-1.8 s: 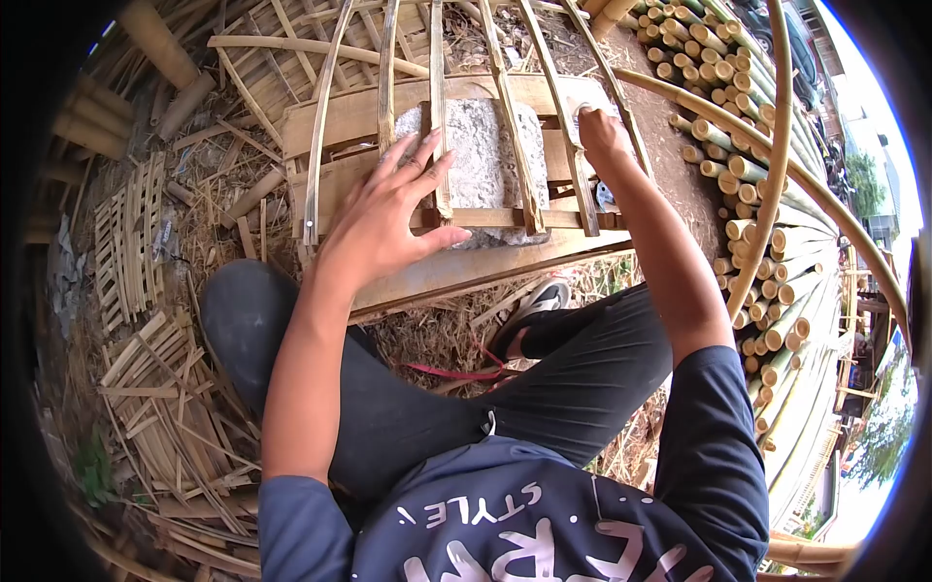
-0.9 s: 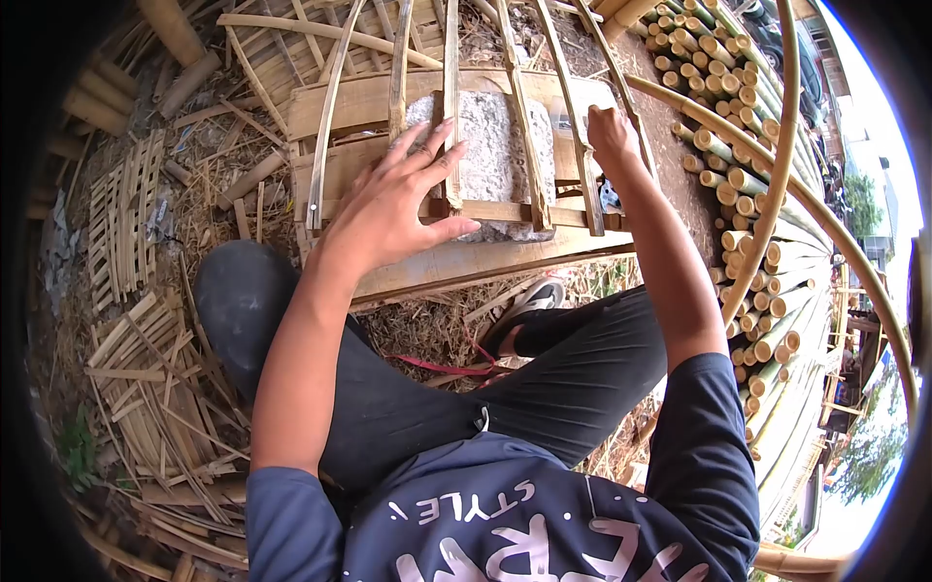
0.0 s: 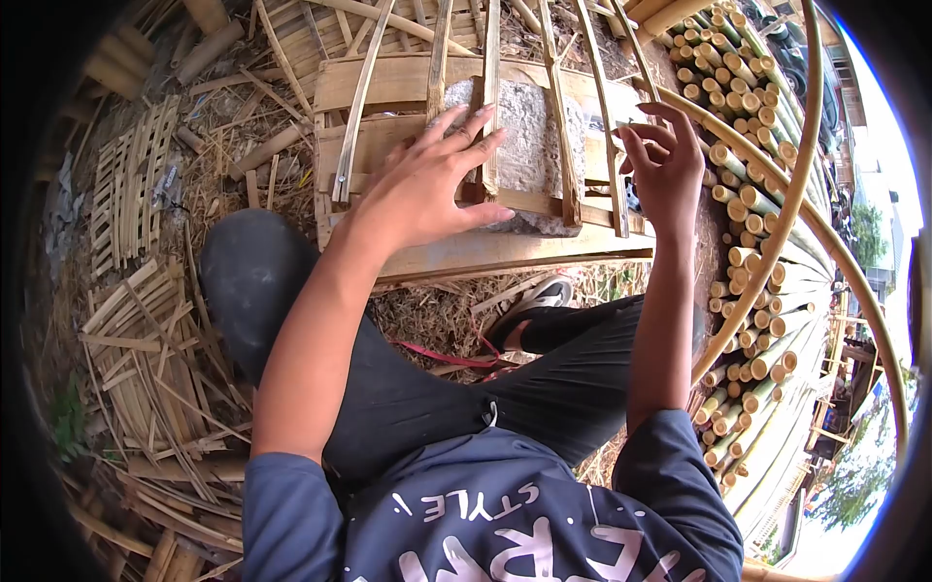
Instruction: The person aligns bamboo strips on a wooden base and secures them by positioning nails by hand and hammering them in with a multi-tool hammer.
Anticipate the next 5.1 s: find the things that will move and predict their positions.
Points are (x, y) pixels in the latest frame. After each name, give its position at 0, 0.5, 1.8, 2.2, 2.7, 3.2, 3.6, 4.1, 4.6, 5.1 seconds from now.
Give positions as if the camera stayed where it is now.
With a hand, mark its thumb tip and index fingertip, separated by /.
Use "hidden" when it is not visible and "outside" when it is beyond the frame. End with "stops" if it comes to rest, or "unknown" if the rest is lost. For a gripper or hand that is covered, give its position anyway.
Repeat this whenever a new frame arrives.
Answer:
small metal nail: (617, 131) (503, 164) (493, 172) (492, 173) (491, 173) (490, 175) (490, 174) (490, 173) (492, 173) (505, 170)
right hand: (626, 128)/(631, 116) (516, 171)/(510, 159) (503, 173)/(505, 171) (504, 174)/(502, 172) (502, 177)/(502, 174) (506, 177)/(506, 180) (506, 176)/(503, 178) (506, 179)/(504, 180) (505, 178)/(499, 174) (527, 178)/(509, 171)

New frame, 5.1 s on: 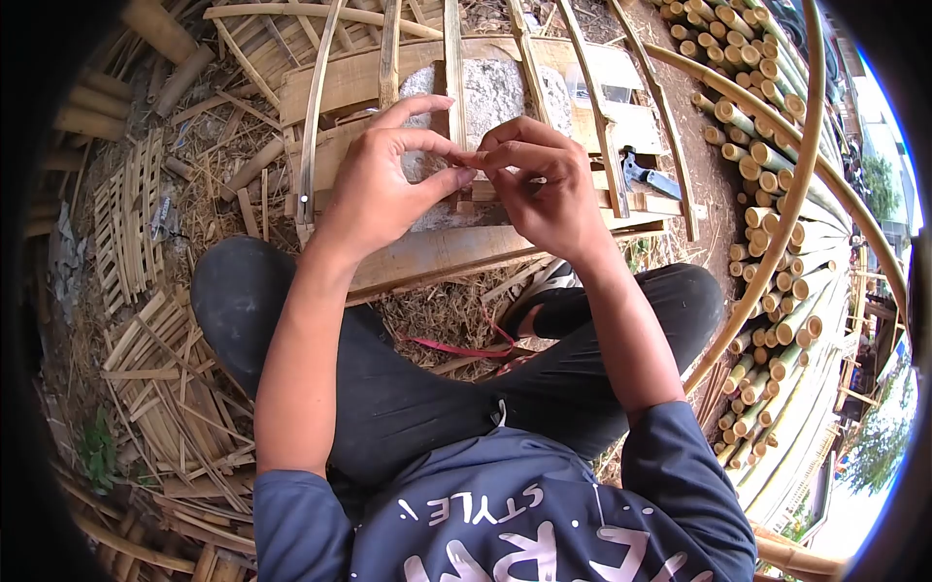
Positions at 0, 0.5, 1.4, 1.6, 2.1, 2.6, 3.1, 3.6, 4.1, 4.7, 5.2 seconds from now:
black multi-tool hammer: (650, 176) (650, 176) (650, 176) (650, 176) (650, 176) (650, 176) (650, 176) (650, 176) (650, 176) (663, 179) (770, 156)
left hand: (468, 178)/(464, 157) (467, 173)/(466, 159) (461, 172)/(456, 167) (466, 171)/(460, 167) (464, 169)/(455, 166) (460, 169)/(452, 165) (470, 173)/(449, 178) (473, 167)/(456, 176) (472, 169)/(450, 178) stops
right hand: (499, 167)/(476, 164) (512, 176)/(480, 176) (512, 179)/(475, 174) (509, 181)/(477, 173) (510, 193)/(486, 176) (510, 192)/(486, 176) (568, 138)/(567, 80) (713, 167)/(711, 145) (677, 190)/(669, 166) (675, 199)/(675, 179) (750, 163)/(746, 165)

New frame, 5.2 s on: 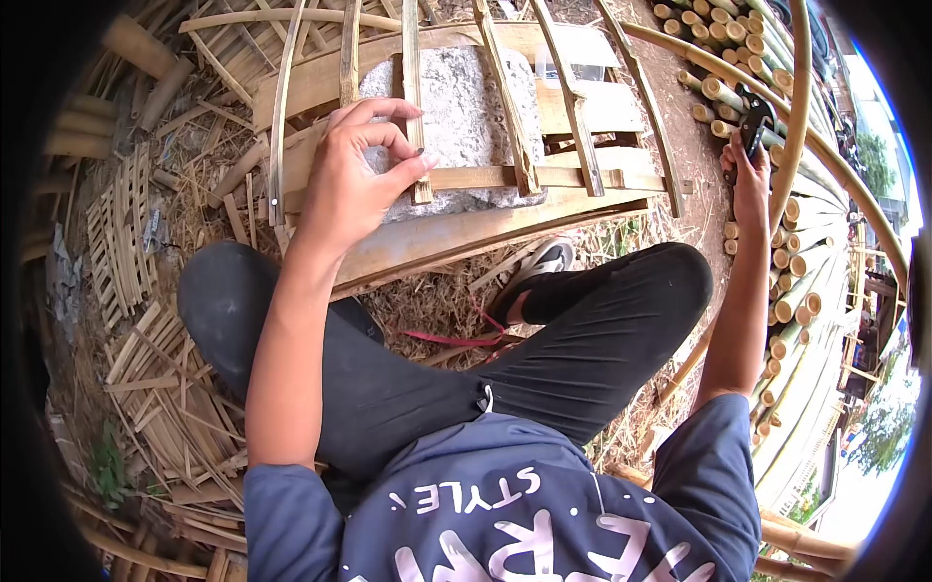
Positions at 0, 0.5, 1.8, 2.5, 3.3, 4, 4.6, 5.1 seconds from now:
black multi-tool hammer: (753, 125) (558, 123) (500, 128) (511, 118) (506, 52) (479, 68) stops
left hand: (424, 161)/(404, 170) (429, 162)/(400, 172) (423, 161)/(400, 170) (428, 159)/(403, 169) (432, 158)/(426, 146) (429, 164)/(431, 141) (430, 193)/(430, 121) (432, 201)/(430, 106)
right hand: (734, 134)/(731, 137) (572, 168)/(572, 116) (517, 176)/(522, 129) (524, 163)/(532, 115) (494, 90)/(522, 70) (483, 100)/(499, 72) (480, 101)/(500, 76) (480, 105)/(496, 79)

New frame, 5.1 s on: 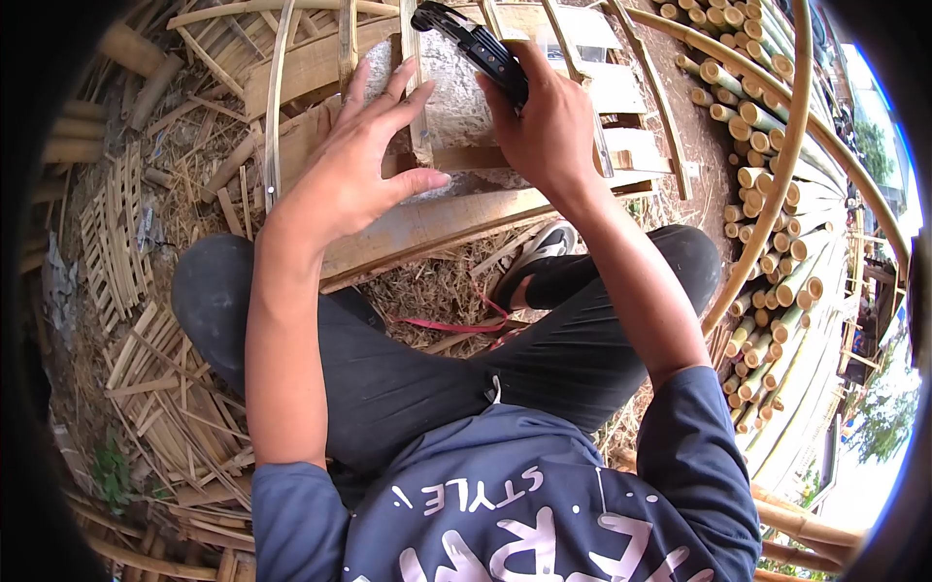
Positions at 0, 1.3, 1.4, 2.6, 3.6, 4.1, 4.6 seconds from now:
black multi-tool hammer: (479, 47) (480, 51) (483, 45) (486, 129) (518, 129) (496, 152) (563, 141)
left hand: (436, 182)/(432, 83) (441, 187)/(421, 80) (442, 188)/(422, 79) (446, 190)/(410, 95) (445, 187)/(424, 78) (444, 191)/(422, 83) unknown
right hand: (485, 82)/(501, 55) (483, 83)/(500, 58) (483, 80)/(503, 55) (522, 170)/(501, 89) (537, 178)/(537, 99) (528, 188)/(529, 111) (565, 189)/(600, 117)

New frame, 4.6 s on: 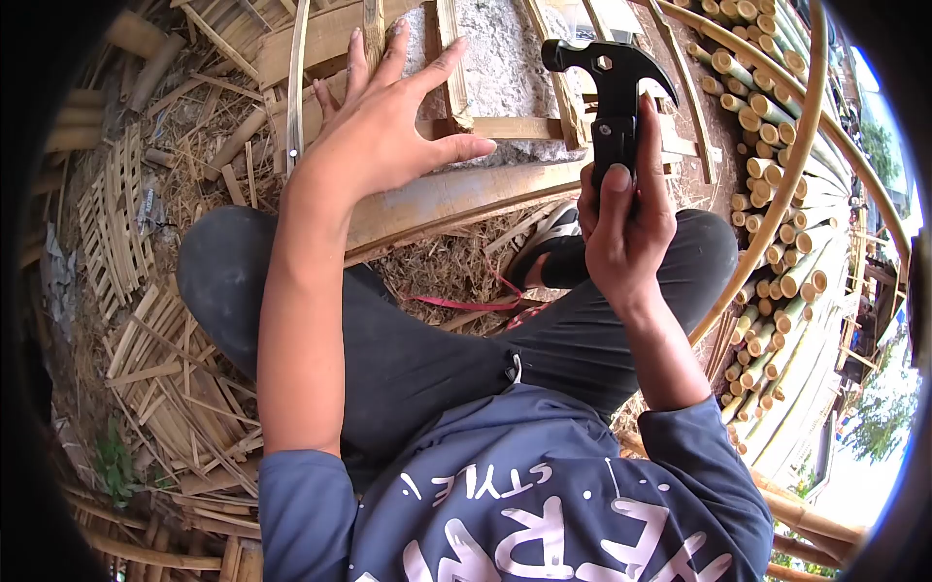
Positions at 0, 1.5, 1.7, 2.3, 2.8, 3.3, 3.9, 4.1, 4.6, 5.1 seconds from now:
black multi-tool hammer: (615, 116) (538, 139) (528, 143) (561, 152) (556, 150) (558, 153) (584, 149) (600, 148) (603, 147) (523, 140)
right hand: (617, 164)/(650, 97) (564, 191)/(585, 114) (564, 192)/(589, 115) (566, 185)/(580, 135) (559, 189)/(576, 138) (556, 195)/(578, 142) (568, 210)/(613, 143) (574, 210)/(613, 139) (577, 206)/(598, 134) (559, 200)/(562, 132)

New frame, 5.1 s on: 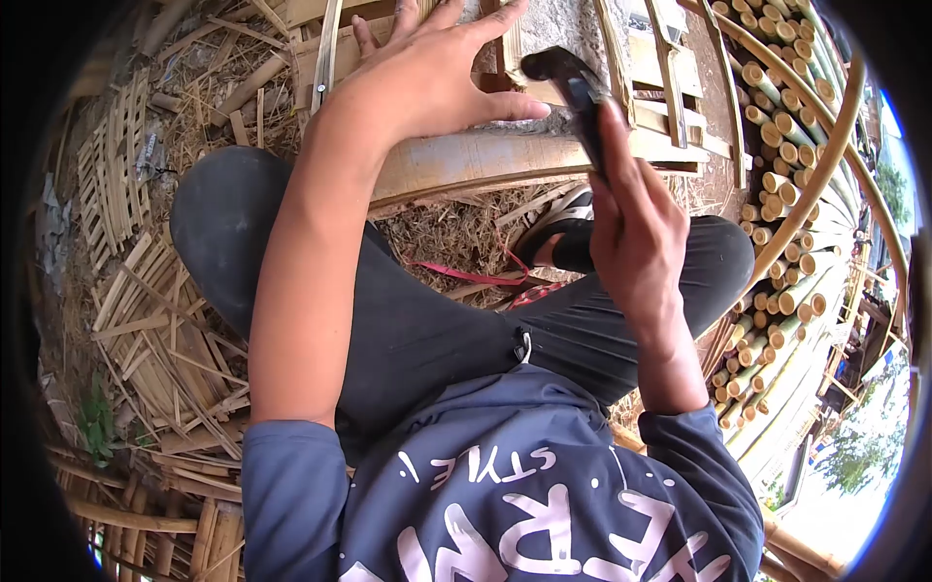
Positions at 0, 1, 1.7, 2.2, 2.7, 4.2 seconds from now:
black multi-tool hammer: (585, 108) (703, 132) (611, 97) (690, 118) (720, 108) (738, 170)
left hand: (537, 121)/(501, 1) (556, 141)/(510, 7) (538, 124)/outside unknown
right hand: (611, 176)/(630, 107) (630, 178)/(667, 122) (630, 159)/(656, 94) (643, 160)/(682, 103) (689, 157)/(724, 116) (638, 172)/(678, 113)

